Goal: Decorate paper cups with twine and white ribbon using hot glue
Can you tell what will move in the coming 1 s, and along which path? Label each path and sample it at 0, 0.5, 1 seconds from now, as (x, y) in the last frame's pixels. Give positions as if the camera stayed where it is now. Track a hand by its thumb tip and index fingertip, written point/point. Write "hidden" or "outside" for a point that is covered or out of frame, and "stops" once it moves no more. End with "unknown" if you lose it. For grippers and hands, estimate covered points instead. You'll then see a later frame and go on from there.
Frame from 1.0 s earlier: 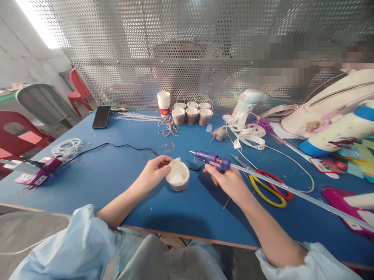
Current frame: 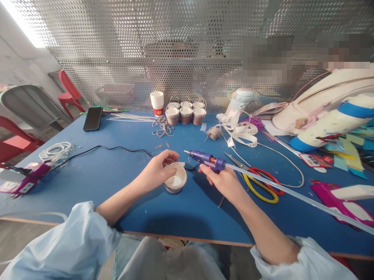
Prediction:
blue hot glue gun with long glue stick: (208, 161) (219, 161) (225, 172)
left hand: (175, 169)/(180, 159) (176, 170)/(180, 173) (174, 173)/(178, 174)
right hand: (201, 164)/(201, 174) (208, 163)/(206, 173) (212, 176)/(212, 179)

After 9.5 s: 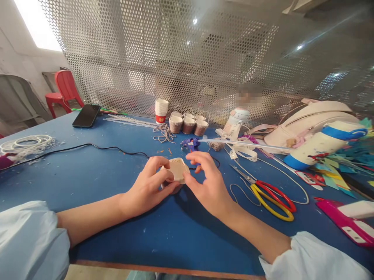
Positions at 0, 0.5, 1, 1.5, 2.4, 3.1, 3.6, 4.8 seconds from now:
left hand: (174, 179)/(172, 182) (178, 183)/(177, 175) (179, 189)/(178, 175) (176, 182)/(176, 167) (160, 177)/(173, 177) (161, 176)/(168, 177) (167, 181)/(172, 182) (163, 167)/(172, 162)
right hand: (186, 172)/(185, 160) (185, 164)/(184, 165) (188, 163)/(187, 168) (198, 170)/(189, 164) (191, 183)/(184, 186) (186, 184)/(179, 174) (180, 181)/(175, 174) (188, 168)/(183, 171)

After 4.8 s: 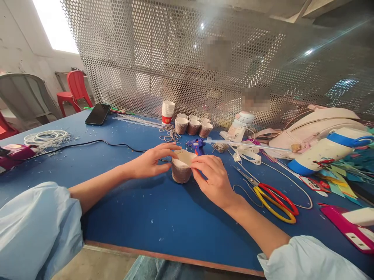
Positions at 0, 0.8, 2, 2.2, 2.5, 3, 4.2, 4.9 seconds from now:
twine-wrapped paper cup with white ribbon trim: (182, 166) (181, 179) (185, 170) (184, 168) (182, 165) (184, 168) (193, 179) (187, 175)
left hand: (171, 165)/(179, 160) (176, 177)/(177, 178) (183, 170)/(172, 171) (179, 160)/(173, 165) (174, 156)/(177, 158) (182, 160)/(182, 155) (192, 180)/(194, 164) (192, 176)/(189, 166)
right hand: (195, 167)/(190, 169) (190, 176)/(189, 180) (190, 185)/(181, 182) (188, 186)/(179, 182) (182, 187)/(171, 181) (200, 175)/(191, 175) (197, 164)/(198, 168) (196, 165)/(189, 160)

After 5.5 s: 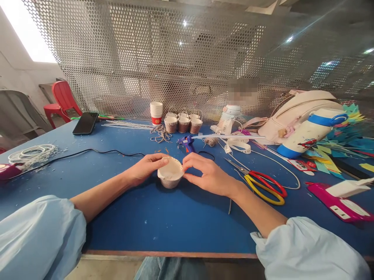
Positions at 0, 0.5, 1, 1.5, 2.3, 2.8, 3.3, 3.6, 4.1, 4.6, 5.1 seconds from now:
left hand: (171, 159)/(174, 163) (166, 183)/(172, 177) (162, 179)/(166, 185) (164, 180)/(170, 188) (164, 181)/(164, 187) (167, 177)/(171, 177) (167, 179)/(170, 171) (155, 157)/(160, 154) (151, 149)/(156, 152) (153, 167)/(161, 159) (163, 181)/(167, 157)
right hand: (184, 174)/(183, 175) (182, 172)/(180, 176) (183, 178)/(178, 184) (180, 172)/(179, 178) (177, 175)/(174, 177) (177, 179)/(173, 179) (191, 159)/(187, 158) (190, 160)/(192, 166) (194, 154)/(203, 161) (152, 120)/(158, 131) (174, 158)/(169, 163)

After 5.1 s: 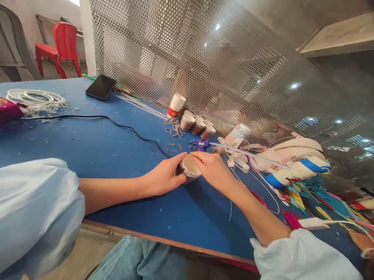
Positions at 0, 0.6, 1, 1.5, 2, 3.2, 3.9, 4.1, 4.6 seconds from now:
twine-wrapped paper cup with white ribbon trim: (189, 169) (190, 171) (189, 172) (193, 175) (192, 188) (190, 177) (190, 176) (189, 176) (195, 173)
left hand: (182, 175)/(187, 153) (185, 177)/(189, 162) (191, 183)/(185, 171) (188, 163)/(192, 152) (194, 173)/(190, 172) (200, 165)/(197, 148) (196, 196)/(187, 168) (182, 192)/(189, 159) (190, 192)/(188, 164)
right hand: (195, 157)/(187, 159) (185, 153)/(185, 166) (182, 174)/(185, 153) (206, 161)/(199, 154) (190, 171)/(190, 176) (204, 161)/(193, 149) (204, 174)/(187, 163) (196, 182)/(199, 158) (199, 181)/(199, 156)

